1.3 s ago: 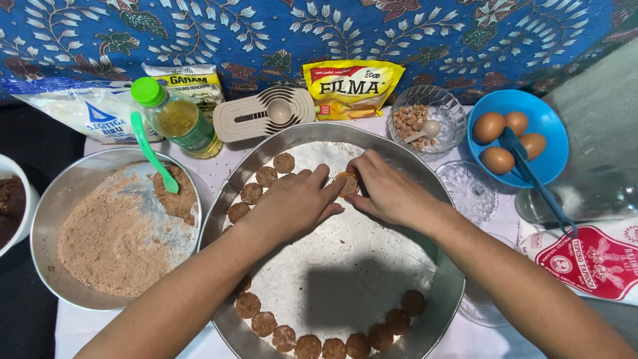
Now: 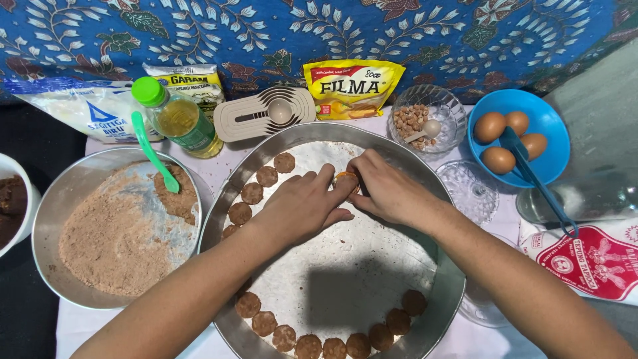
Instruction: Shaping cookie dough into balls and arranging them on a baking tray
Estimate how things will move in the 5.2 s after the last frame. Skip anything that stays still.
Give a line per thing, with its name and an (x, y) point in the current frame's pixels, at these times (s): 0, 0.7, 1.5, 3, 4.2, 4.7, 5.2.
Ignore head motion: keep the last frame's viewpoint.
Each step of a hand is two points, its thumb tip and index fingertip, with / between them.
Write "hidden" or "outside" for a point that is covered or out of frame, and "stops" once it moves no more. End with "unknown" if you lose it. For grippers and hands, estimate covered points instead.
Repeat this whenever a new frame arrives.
orange ring cookie cutter: (346, 182) (344, 184) (345, 184) (356, 185) (380, 190) (365, 210) (367, 245)
round brown cookie dough piece: (347, 184) (344, 184) (345, 184) (353, 190) hidden (361, 204) (345, 187)
left hand: (354, 215)/(346, 186) (331, 194)/(330, 173) (332, 196)/(331, 181) (350, 183)/(348, 190) (369, 196)/(366, 213) (361, 193)/(356, 211) (331, 206)/(321, 214)
right hand: (352, 198)/(351, 167) (351, 198)/(351, 167) (349, 198)/(351, 167) (362, 180)/(364, 188) (385, 198)/(376, 198) (372, 210)/(369, 205) (376, 242)/(377, 246)

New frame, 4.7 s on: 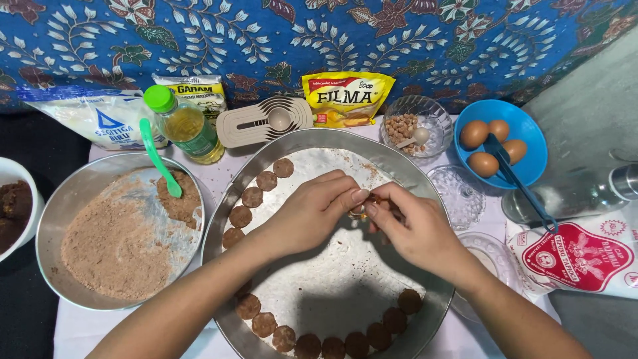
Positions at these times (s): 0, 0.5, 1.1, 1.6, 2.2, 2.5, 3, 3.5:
orange ring cookie cutter: (363, 209) (365, 245) (366, 261) stops
round brown cookie dough piece: (359, 203) (343, 189) stops
left hand: (360, 191)/(355, 209) (331, 206)/(321, 215) (325, 210)/(329, 187) (333, 214)/(335, 184) (320, 196)/(318, 185) (316, 192)/(317, 180) (314, 188)/(315, 174) (312, 194)/(316, 184)
right hand: (370, 209)/(366, 204) (373, 241)/(374, 245) (352, 207)/(351, 172) (349, 206)/(345, 176) (344, 205)/(334, 173) (343, 207)/(329, 180) (340, 210)/(335, 195) (342, 213)/(335, 198)

